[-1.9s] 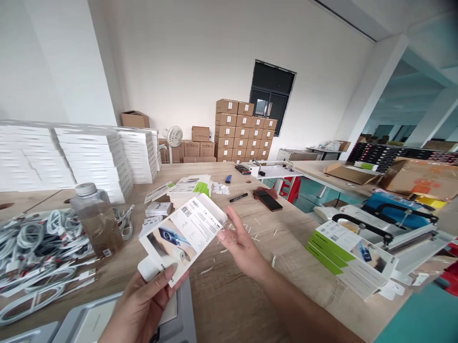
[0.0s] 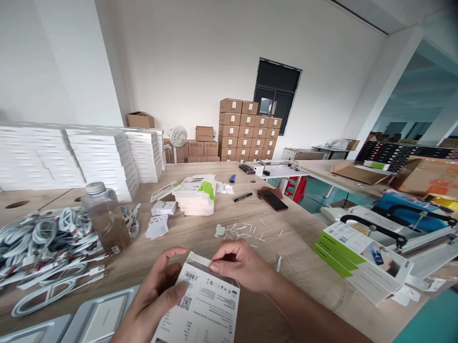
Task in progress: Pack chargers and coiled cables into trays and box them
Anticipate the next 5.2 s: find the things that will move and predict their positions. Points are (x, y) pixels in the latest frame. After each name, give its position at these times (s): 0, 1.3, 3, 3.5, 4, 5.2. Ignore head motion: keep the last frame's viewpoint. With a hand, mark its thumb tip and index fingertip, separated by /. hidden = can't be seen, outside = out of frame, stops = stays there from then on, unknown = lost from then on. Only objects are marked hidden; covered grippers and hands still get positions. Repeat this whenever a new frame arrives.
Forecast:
white and green charger box: (200, 307) (189, 304) (177, 238) (365, 229) (362, 235) (368, 245)
bunch of white paper strips: (247, 232) (247, 232) (247, 232) (247, 232) (247, 232) (216, 242)
white plastic hang tab: (220, 231) (220, 231) (220, 231) (220, 231) (220, 231) (199, 236)
left hand: (186, 275)/(188, 251) (175, 267)/(177, 251) unknown
right hand: (210, 269)/(211, 269) (218, 258)/(211, 254) (207, 286)/(205, 226) (386, 253)/(375, 220) (365, 261)/(362, 229) (206, 228)/(202, 227)

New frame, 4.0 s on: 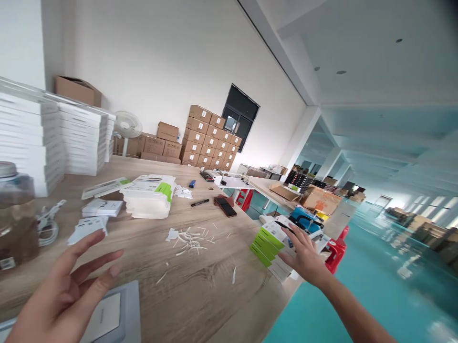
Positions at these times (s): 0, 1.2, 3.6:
bunch of white paper strips: (192, 240) (173, 242) outside
white plastic hang tab: (172, 234) (151, 239) (141, 239)
left hand: (123, 260)/(105, 235) (107, 263)/(102, 241) outside
right hand: (280, 251)/(281, 229) (158, 232)/(153, 231) outside

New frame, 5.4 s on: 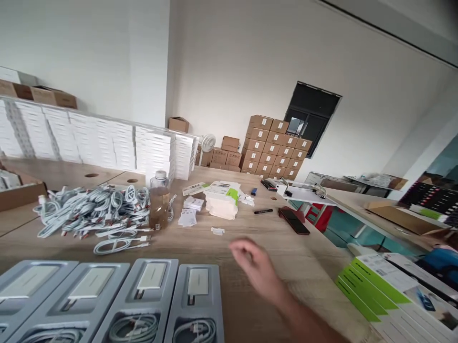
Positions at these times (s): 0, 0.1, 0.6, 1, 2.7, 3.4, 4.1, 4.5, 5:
white and green charger box: (223, 191) (223, 191) (224, 192) (183, 247) hidden (205, 305) (218, 311) (219, 317) (210, 302)
white plastic hang tab: (218, 231) (218, 231) (218, 231) (218, 231) (218, 231) (216, 257) (218, 263) (218, 271) (217, 261)
thin white backing strip: hidden hidden hidden hidden (243, 240) (240, 229) stops
thin white backing strip: hidden hidden hidden hidden hidden hidden hidden (224, 264) (246, 236)
right hand: (234, 249)/(228, 249) (228, 214)/(225, 206) (232, 206)/(228, 202) (224, 271)/(204, 264) (244, 247)/(241, 249) (227, 257)/(217, 253) (228, 267)/(220, 262) (227, 270)/(224, 280) (252, 243)/(245, 242)

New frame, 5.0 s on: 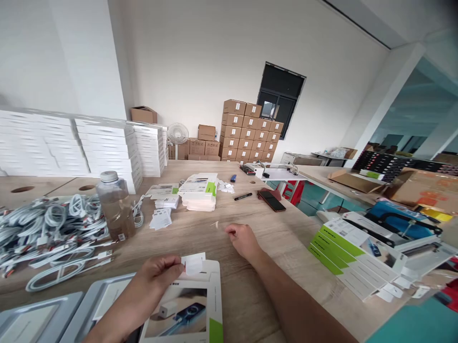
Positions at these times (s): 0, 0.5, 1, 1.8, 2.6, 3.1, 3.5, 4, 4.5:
white and green charger box: (186, 311) (185, 312) (183, 309) (188, 304) (194, 302) (194, 292) (187, 288) (200, 280) (195, 275)
thin white backing strip: (225, 227) (214, 223) stops
left hand: (186, 262)/(178, 282) (186, 260)/(188, 264) (182, 264)/(185, 260) (192, 264)/(190, 257) (196, 264)/(195, 256) (172, 251)/(193, 243) unknown
right hand: (231, 233)/(225, 232) (206, 254)/(201, 254) (209, 256)/(202, 265) (209, 259)/(199, 263) (209, 262)/(206, 244) (218, 248)/(221, 236) (208, 258)/(209, 243) (214, 247)/(214, 218) (212, 247)/(227, 213)

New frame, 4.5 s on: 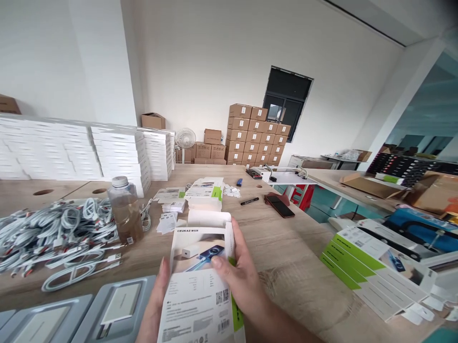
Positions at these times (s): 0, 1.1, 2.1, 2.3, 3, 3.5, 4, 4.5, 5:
white and green charger box: (200, 284) (197, 276) (201, 303) (199, 306) (202, 307) (203, 303) (189, 296) (193, 306) (207, 315)
white plastic hang tab: hidden hidden hidden hidden hidden (220, 260) (206, 244) (212, 269) hidden
right hand: (218, 254)/(233, 219) (220, 257)/(207, 257) (225, 244)/(218, 239) (220, 254)/(216, 249) (218, 257)/(216, 259) (216, 268)/(223, 272) (219, 257)/(208, 247) (211, 281)/(206, 266) (212, 279)/(214, 283)

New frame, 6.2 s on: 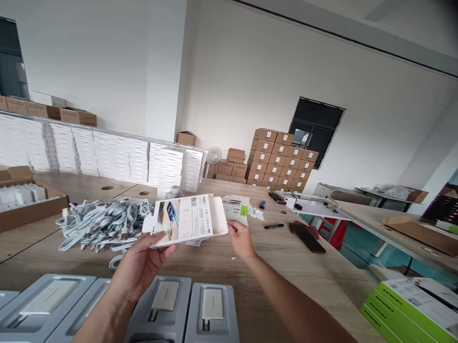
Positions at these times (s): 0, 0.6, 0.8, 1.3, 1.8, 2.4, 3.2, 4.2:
white and green charger box: (186, 219) (213, 246) (207, 231) (201, 227) (234, 253) (229, 241) (235, 292) (239, 305)
white plastic hang tab: (149, 225) (186, 237) (180, 234) (170, 233) (205, 257) (206, 262) hidden hidden
grey tray with charger and cable: (213, 316) (213, 316) (213, 316) (220, 321) (266, 240) hidden hidden hidden
small white paper card: (229, 228) (248, 246) hidden hidden hidden hidden hidden hidden
left hand: (165, 233)/(166, 223) (194, 247)/(196, 237) (184, 241)/(191, 232) (183, 238)/(184, 227) (224, 269)/(218, 244) (232, 267)/(223, 243) (225, 259)/(218, 250) (236, 269)/(231, 260)
right hand: (227, 225)/(222, 225) (261, 252)/(253, 243) (258, 252)/(253, 238) (240, 338)/(222, 284) (276, 245)/(280, 229) (262, 245)/(270, 225) (254, 259)/(245, 255) (246, 273)/(243, 273)

